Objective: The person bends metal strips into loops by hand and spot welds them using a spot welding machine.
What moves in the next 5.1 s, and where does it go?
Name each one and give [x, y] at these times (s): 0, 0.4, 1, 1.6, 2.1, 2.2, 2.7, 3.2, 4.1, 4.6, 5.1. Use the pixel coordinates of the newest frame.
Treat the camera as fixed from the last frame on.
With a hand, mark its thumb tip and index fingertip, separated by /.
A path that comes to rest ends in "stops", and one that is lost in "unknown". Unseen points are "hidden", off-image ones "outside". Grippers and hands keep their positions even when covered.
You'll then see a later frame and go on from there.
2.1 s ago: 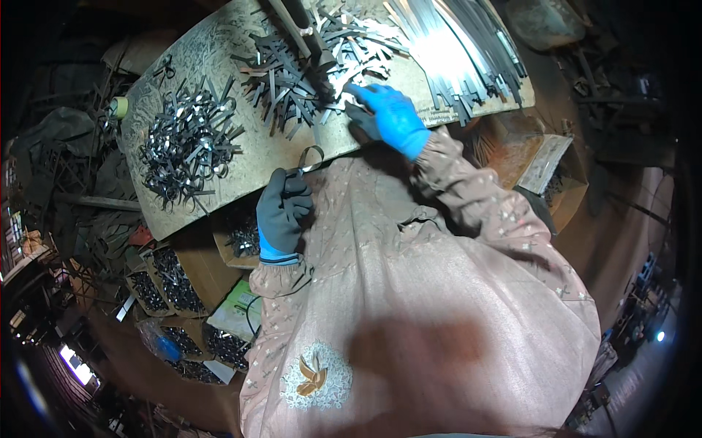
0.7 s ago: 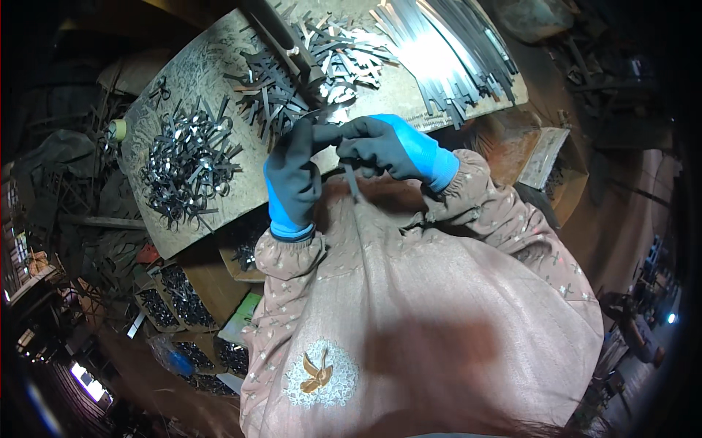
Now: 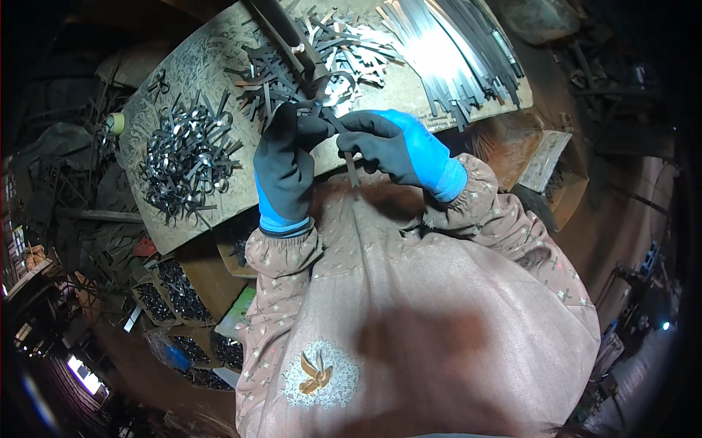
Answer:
looped metal strip: [328, 96] [317, 85] [304, 54] [299, 65] [345, 101] [363, 116] [388, 149] [307, 94] [304, 45] hidden hidden
Y-shaped metal piece: [347, 151] [337, 131] [321, 101] [319, 104] [351, 83] [352, 88] [373, 124] [304, 113] [292, 82] [296, 106] hidden
left hand: [293, 157]/[300, 106] [291, 132]/[294, 81] [251, 60]/[276, 47] [280, 73]/[290, 69] [314, 107]/[314, 94] [325, 119]/[326, 102] [345, 123]/[356, 122] [281, 86]/[285, 74] [266, 47]/[263, 49] [268, 94]/[264, 79] [271, 146]/[269, 128]
right hand: [345, 142]/[337, 132] [337, 118]/[326, 117] [318, 87]/[314, 87] [331, 103]/[321, 98] [347, 101]/[343, 83] [354, 87]/[347, 77] [402, 106]/[371, 93] [333, 132]/[308, 120] [309, 97]/[311, 99] [312, 74]/[314, 76] [374, 127]/[364, 101]

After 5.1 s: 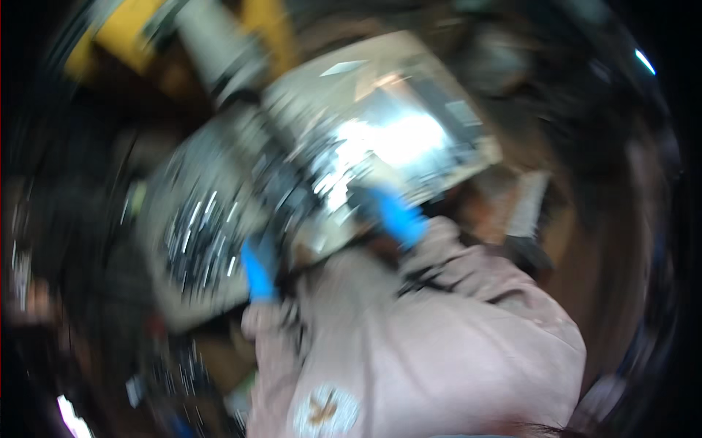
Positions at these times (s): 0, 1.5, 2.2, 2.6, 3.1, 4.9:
flat metal strip: hidden [375, 194] [299, 236] [316, 197] [294, 158] [298, 171]
left hand: [273, 248]/[270, 232] [261, 265]/[261, 254] [325, 249]/[322, 207] [318, 211]/[312, 204] [318, 190]/[321, 177] [311, 209]/[305, 191]
right hand: [356, 221]/[344, 201] [398, 243]/[380, 234] [371, 220]/[357, 196] [338, 205]/[326, 191] [327, 169]/[317, 163] [304, 169]/[295, 169]

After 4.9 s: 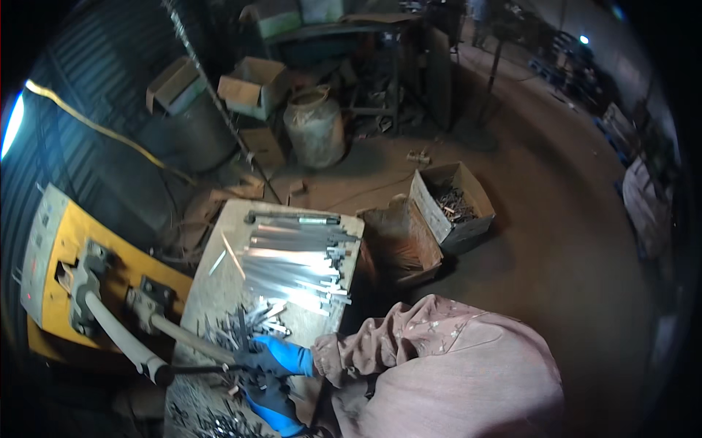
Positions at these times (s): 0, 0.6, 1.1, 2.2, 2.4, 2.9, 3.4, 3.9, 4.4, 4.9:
flat metal strip: [241, 356] hidden hidden hidden [255, 372] [246, 372] [239, 367] [237, 369] [248, 366] [307, 395]
left hand: [270, 374]/[258, 364] [263, 367]/[264, 362] [260, 368]/[268, 364] [266, 382]/[257, 374] [251, 380]/[233, 375] [229, 375]/[219, 367] [223, 364]/[214, 348] [222, 362]/[219, 354] [251, 392]/[244, 374] [312, 416]/[299, 404]
right hand: [243, 353]/[239, 355] [259, 360]/[243, 346] [264, 356]/[249, 345] [262, 355]/[252, 351] [252, 351]/[246, 349] [238, 351]/[231, 344] [256, 357]/[247, 361] [260, 359]/[248, 363] [265, 366]/[243, 361] [318, 390]/[300, 395]

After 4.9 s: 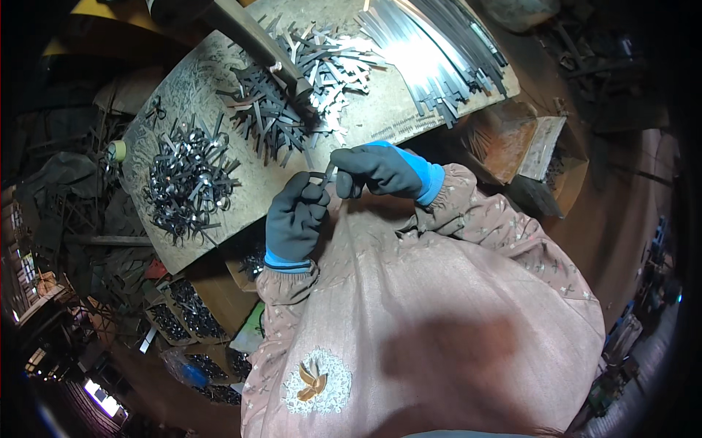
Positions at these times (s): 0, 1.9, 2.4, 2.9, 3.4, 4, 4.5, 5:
flat metal strip: [329, 174] hidden [348, 113] [336, 108] [315, 86] [287, 78] [281, 77] [304, 105]
Y-shaped metal piece: hidden hidden [353, 167] [347, 165] [331, 148] [306, 119] [303, 120] [316, 157]
left hand: [307, 201]/[308, 176] [364, 151]/[358, 120] [307, 163]/[316, 124] [298, 168]/[302, 118] [282, 145]/[286, 95] [274, 92]/[268, 74] [272, 94]/[271, 81] [293, 126]/[289, 111]
right hand: [353, 181]/[325, 170] [371, 147]/[356, 143] [352, 155]/[340, 145] [346, 153]/[333, 144] [327, 132]/[316, 127] [308, 100]/[291, 88] [311, 108]/[288, 105] [327, 135]/[312, 132]

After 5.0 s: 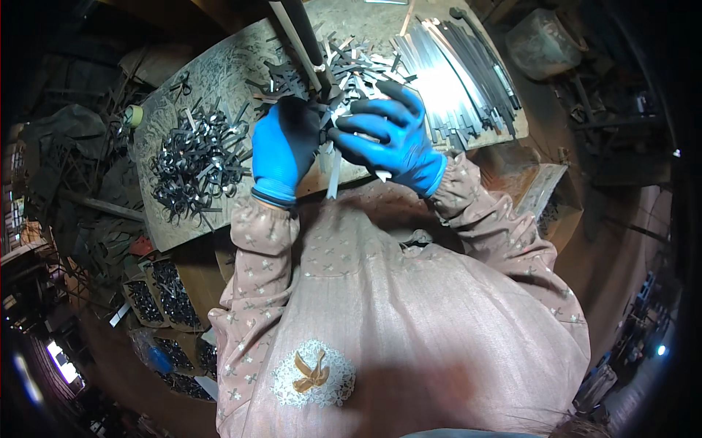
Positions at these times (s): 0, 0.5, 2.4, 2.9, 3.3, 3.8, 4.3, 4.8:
flat metal strip: [335, 107] [361, 150] hidden hidden hidden hidden hidden hidden
Y-shaped metal piece: [336, 157] [351, 117] hidden hidden hidden hidden hidden hidden
flat metal strip: hidden hidden hidden hidden [412, 134] [397, 136] [382, 137] [367, 139]
flat metal strip: hidden hidden hidden hidden hidden hidden [424, 85] [409, 71]
left hand: [319, 125]/[318, 110] [325, 137]/[330, 132] [199, 163]/[198, 141] [236, 192]/[233, 183] [252, 187]/[248, 175] [263, 181]/[263, 172] [319, 148]/[321, 142] [356, 131]/[357, 118]
right hand: [352, 138]/[340, 132] [387, 117]/[384, 100] [436, 117]/[429, 108] [415, 120]/[427, 106] [436, 159]/[437, 145] [414, 167]/[408, 152] [514, 157]/[504, 136] [406, 158]/[401, 143]

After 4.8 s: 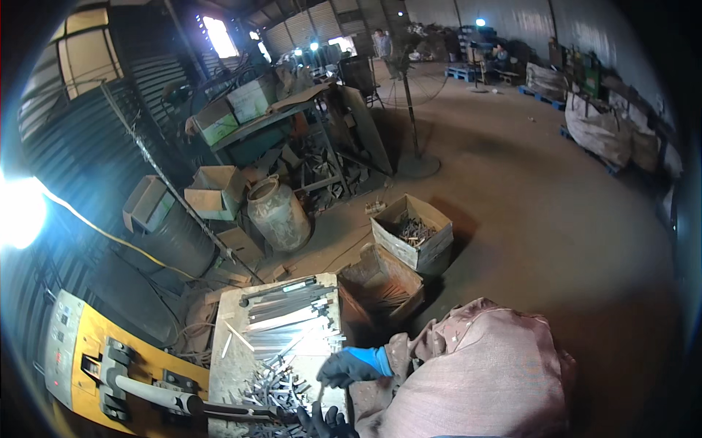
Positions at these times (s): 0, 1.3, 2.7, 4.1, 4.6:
flat metal strip: [319, 399] [318, 398] [322, 405] [326, 410] [297, 435]
left hand: [316, 402]/[310, 398] [310, 387]/[297, 383] [312, 389]/[296, 386] [319, 403]/[300, 400] [323, 413]/[298, 410]
right hand: [328, 381]/[318, 381] [345, 392]/[331, 391] [330, 393]/[316, 391] [324, 391]/[319, 394] [319, 393]/[294, 386]

